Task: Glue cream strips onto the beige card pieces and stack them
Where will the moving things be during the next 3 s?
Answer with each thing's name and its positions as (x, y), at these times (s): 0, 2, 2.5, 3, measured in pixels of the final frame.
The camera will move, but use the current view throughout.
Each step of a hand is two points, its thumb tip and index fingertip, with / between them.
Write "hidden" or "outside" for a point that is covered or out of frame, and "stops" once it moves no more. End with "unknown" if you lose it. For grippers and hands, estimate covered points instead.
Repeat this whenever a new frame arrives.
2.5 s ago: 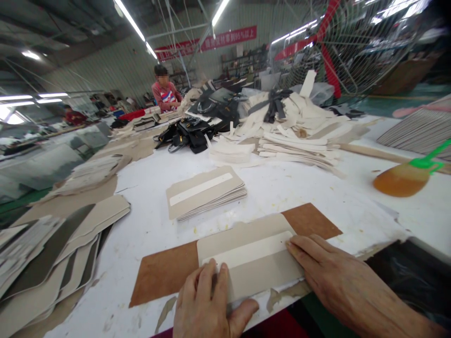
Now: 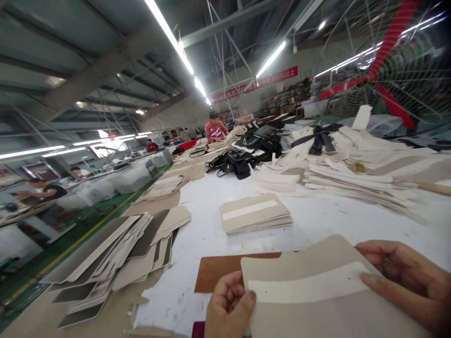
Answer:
beige card with cream strip: (314, 293) (259, 212) stops
beige card piece: (171, 222) (173, 223) (177, 209) (252, 235)
left hand: (249, 286)/(240, 276) (162, 236)/(156, 233) (163, 218)/(157, 217) (227, 246)/(233, 246)

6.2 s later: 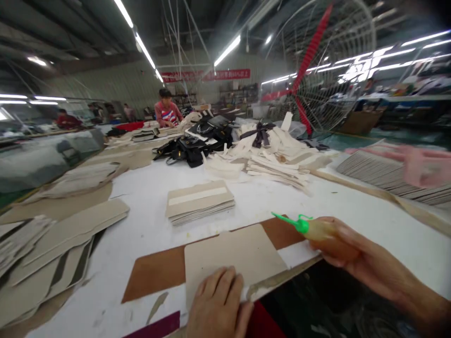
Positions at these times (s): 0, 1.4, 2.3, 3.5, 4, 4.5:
glue bottle with green nozzle: (328, 238) (287, 240) (284, 236) (252, 248) (236, 251) (229, 259)
left hand: (240, 311)/(237, 287) (248, 307)/(242, 286) (247, 307)/(241, 284) (182, 303)/(190, 291) (190, 301)/(197, 291) (186, 306)/(184, 274)
right hand: (326, 227)/(311, 226) (277, 242)/(280, 235) (275, 240)/(277, 235) (239, 247)/(246, 242) (224, 254)/(232, 245) (219, 265)/(223, 256)

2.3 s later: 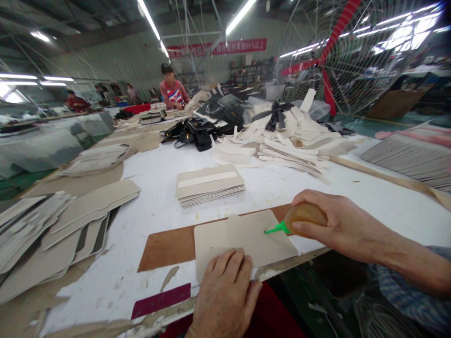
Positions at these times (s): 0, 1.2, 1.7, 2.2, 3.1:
glue bottle with green nozzle: (303, 219) (266, 227) (249, 229) (242, 236) (242, 236)
left hand: (258, 279)/(252, 259) (196, 269)/(203, 260) (203, 269)/(209, 261) (200, 272)/(197, 245) (200, 271)/(199, 247)
right hand: (293, 221)/(295, 217) (253, 226)/(260, 222) (237, 231)/(245, 224) (232, 240)/(236, 233) (232, 241)/(237, 234)

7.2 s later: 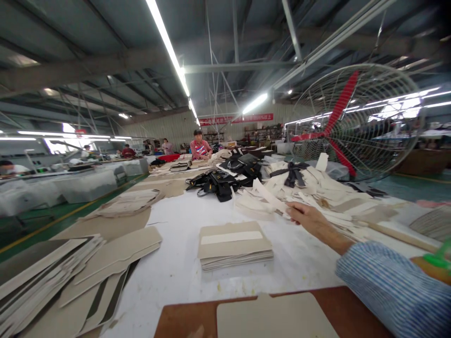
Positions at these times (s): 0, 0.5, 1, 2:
cream strip: (271, 198) outside outside outside
right hand: (280, 210)/(281, 212) outside outside (327, 328)/(335, 334)

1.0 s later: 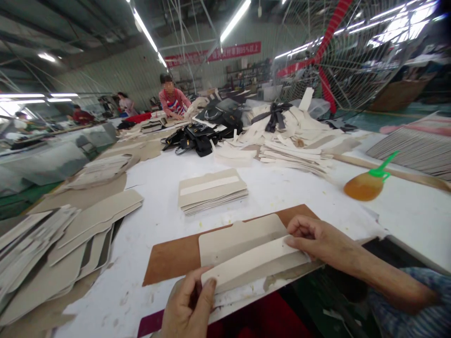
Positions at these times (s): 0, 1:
cream strip: (248, 261) (245, 248)

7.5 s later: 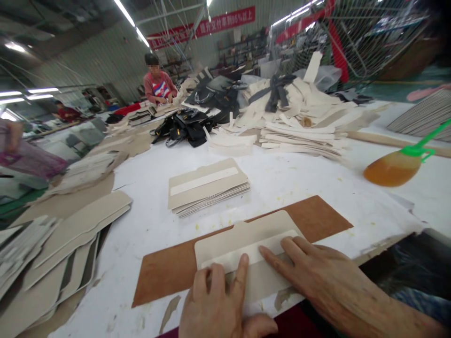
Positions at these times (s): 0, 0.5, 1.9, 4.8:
beige card piece: (252, 255) (252, 255) (262, 267) (216, 183)
cream strip: (250, 253) (250, 253) (260, 259) (215, 182)
left hand: (249, 306)/(238, 257) (252, 312)/(225, 269) (196, 310)/(181, 268) unknown
right hand: (306, 272)/(264, 252) (321, 270)/(282, 248) (299, 229)/(295, 215) unknown

